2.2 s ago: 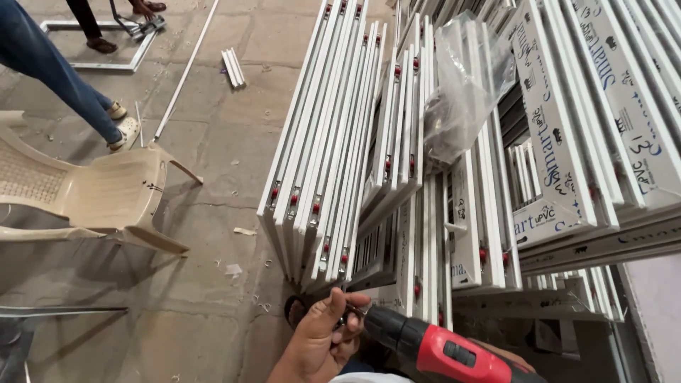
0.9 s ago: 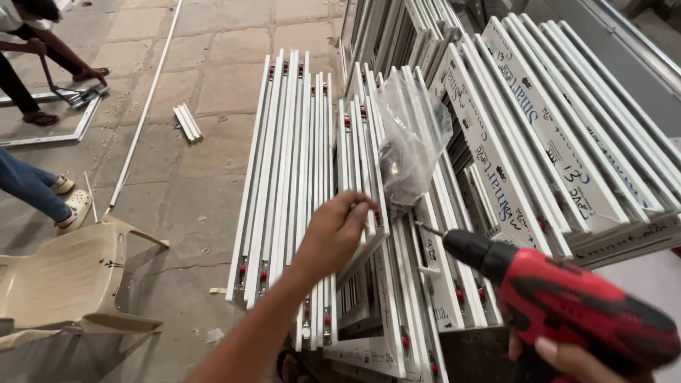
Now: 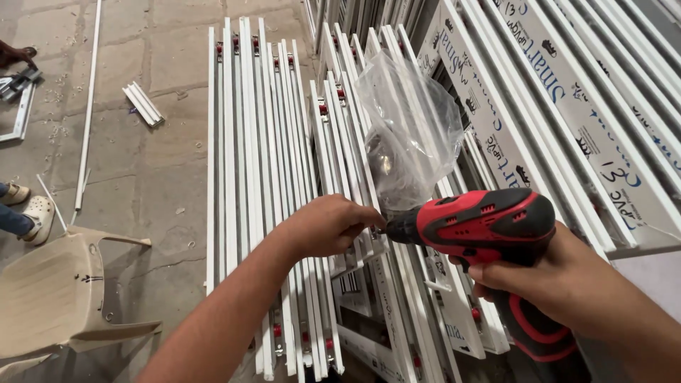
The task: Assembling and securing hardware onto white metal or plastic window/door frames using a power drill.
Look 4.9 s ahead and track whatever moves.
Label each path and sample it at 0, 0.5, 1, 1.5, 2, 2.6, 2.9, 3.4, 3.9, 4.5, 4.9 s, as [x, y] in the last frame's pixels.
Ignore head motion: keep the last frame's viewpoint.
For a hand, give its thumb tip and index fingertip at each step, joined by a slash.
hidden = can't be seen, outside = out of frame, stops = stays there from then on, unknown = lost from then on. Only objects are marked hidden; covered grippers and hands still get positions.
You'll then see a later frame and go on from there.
red and black cordless drill: [490, 236] [480, 236] [470, 237] [464, 230] [453, 225] [438, 224] [542, 254] [525, 274] [505, 280] [499, 272] [491, 270]
handful of small dark screws: hidden hidden hidden hidden hidden hidden [354, 199] [350, 204] [342, 221] hidden hidden
small metal screw: hidden hidden hidden hidden hidden hidden hidden [382, 201] [369, 206] stops
left hand: [357, 228]/[382, 226] [356, 232]/[384, 231] [360, 227]/[376, 218] [350, 239]/[368, 225] [354, 236]/[372, 227] [362, 226]/[369, 219] [364, 177]/[371, 195] [360, 189]/[376, 196] [356, 196]/[373, 201] [353, 187]/[363, 201] [354, 190]/[367, 202]
right hand: [481, 269]/[480, 242] [468, 274]/[456, 245] [455, 274]/[454, 252] [454, 270]/[448, 249] [452, 264]/[435, 237] [444, 269]/[434, 242] [511, 305]/[521, 254] [492, 310]/[500, 260] [474, 314]/[486, 256] [468, 305]/[477, 252] [460, 304]/[467, 259]

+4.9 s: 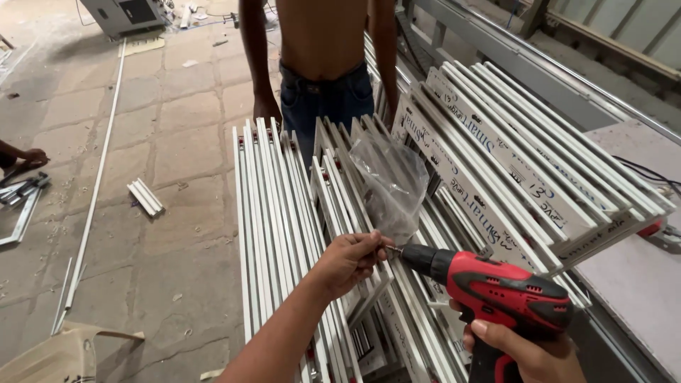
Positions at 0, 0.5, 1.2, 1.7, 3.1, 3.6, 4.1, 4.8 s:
red and black cordless drill: [502, 298] [489, 304] [502, 308] [456, 289] [422, 261] [409, 269] [520, 285] [467, 286]
small metal screw: [387, 247] [384, 250] [380, 272] [364, 285] hidden hidden hidden hidden
left hand: [375, 236]/[386, 246] [377, 235]/[385, 251] [345, 262]/[348, 258] [349, 273]/[351, 275] [354, 279]/[355, 280] [351, 281]/[356, 280] [338, 233]/[348, 247] [351, 240]/[361, 240]
right hand: [481, 330]/[480, 291] [467, 341]/[466, 307] [492, 345]/[498, 318] [443, 319]/[437, 277] [426, 295]/[403, 278] [422, 302]/[403, 282] [496, 321]/[493, 280] [448, 318]/[450, 293]

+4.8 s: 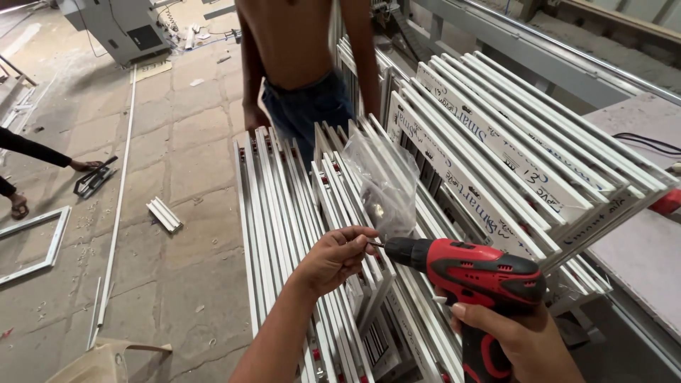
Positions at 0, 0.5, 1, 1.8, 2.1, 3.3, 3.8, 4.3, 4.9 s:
red and black cordless drill: [481, 279] [488, 287] [488, 284] [451, 249] [446, 245] [420, 227] [494, 271] [473, 289] [465, 290]
small metal screw: [372, 243] [377, 250] [382, 244] [379, 258] [379, 263] hidden hidden hidden hidden
left hand: [364, 237]/[373, 236] [368, 243]/[378, 246] [374, 240]/[384, 244] [372, 263]/[382, 254] [373, 266]/[383, 256] [352, 240]/[360, 244] [369, 237]/[366, 247] [366, 238]/[372, 243] [362, 235]/[366, 251]
right hand: [463, 311]/[465, 286] [470, 317]/[470, 291] [468, 310]/[465, 279] [435, 277]/[440, 263] [432, 276]/[434, 261] [428, 261]/[409, 241] [476, 300]/[480, 269] [451, 316]/[458, 292] [446, 320]/[450, 293]

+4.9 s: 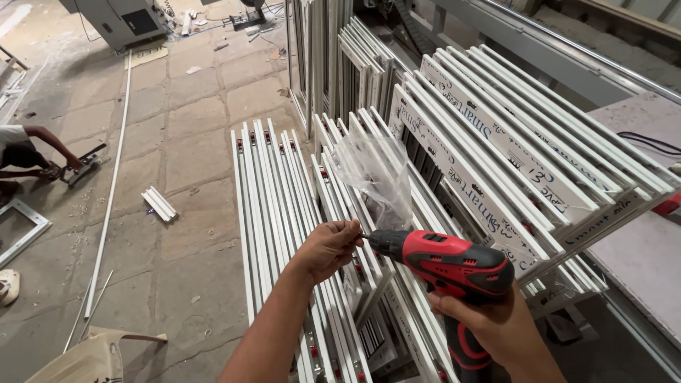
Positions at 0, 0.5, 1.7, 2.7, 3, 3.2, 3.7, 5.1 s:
red and black cordless drill: [455, 271] [458, 270] [438, 230] [413, 228] [415, 233] [420, 237] [412, 234] [474, 282]
left hand: [354, 219]/[358, 236] [354, 215]/[354, 238] [364, 240]/[361, 247] [353, 227]/[361, 236] [338, 217]/[352, 224] [333, 226]/[341, 219] [341, 228]/[341, 223] [347, 319]/[355, 317]
right hand: [437, 301]/[441, 275] [440, 301]/[444, 272] [423, 259]/[424, 235] [405, 264]/[392, 230] [418, 270]/[398, 241] [423, 275]/[401, 249] [420, 268]/[398, 247] [499, 290]/[482, 252]

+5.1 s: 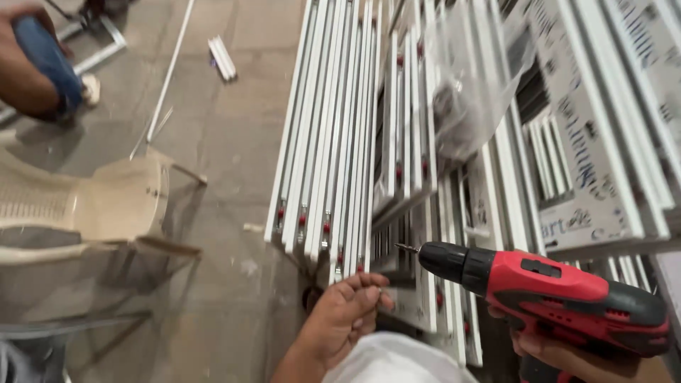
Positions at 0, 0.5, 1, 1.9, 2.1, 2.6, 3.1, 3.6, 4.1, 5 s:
red and black cordless drill: [564, 301] [542, 335] [526, 358] [530, 343] [531, 343] [529, 342] [512, 338] [465, 312] [461, 310] [450, 306]
small metal screw: hidden [382, 290] [380, 291] [382, 266] [384, 263] [384, 265] [387, 267] [378, 275] [381, 276] hidden
left hand: [372, 288]/[381, 285] [375, 287]/[384, 288] [372, 281]/[382, 292] [355, 269]/[355, 264] [357, 262]/[348, 290] [349, 265]/[363, 245] [360, 270]/[357, 263] [384, 286]/[368, 283] [384, 283]/[370, 281] [353, 302]/[358, 318]

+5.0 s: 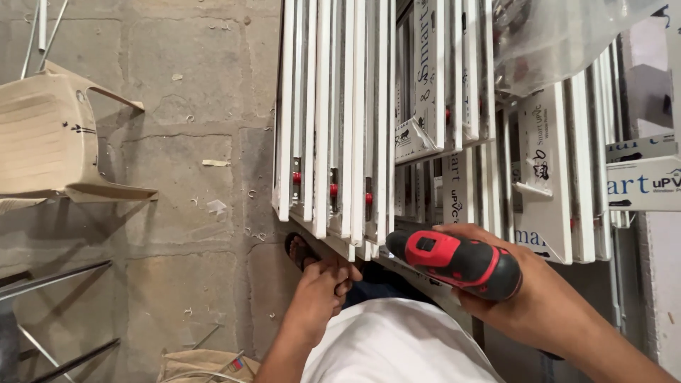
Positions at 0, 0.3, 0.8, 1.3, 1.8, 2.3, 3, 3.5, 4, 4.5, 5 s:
red and black cordless drill: [455, 263] [452, 259] [479, 265] [508, 297] [503, 297] [465, 244] [471, 243] [448, 243] [428, 233] [419, 219] [440, 241]
handful of small dark screws: [340, 287] hidden hidden hidden hidden [333, 275] [327, 279] [328, 280] [332, 289] [336, 298] hidden
small metal screw: hidden hidden hidden [360, 262] [363, 265] [368, 224] [386, 223] hidden hidden hidden hidden
left hand: [344, 266]/[352, 281] [357, 270]/[366, 274] [356, 265]/[366, 262] [348, 257]/[356, 255] [353, 258]/[366, 264] [340, 249]/[349, 256] [337, 262]/[344, 252] [337, 254]/[339, 253] [321, 262]/[341, 265] [340, 272]/[355, 269] [327, 276]/[336, 274]
right hand: [456, 297]/[439, 230] [455, 296]/[430, 234] [465, 306]/[448, 239] [486, 340]/[479, 267] [488, 345]/[473, 268] [450, 282]/[442, 252] [451, 277]/[446, 242] [443, 276]/[429, 221] [432, 274]/[406, 208] [431, 260]/[391, 211] [427, 294]/[404, 238]

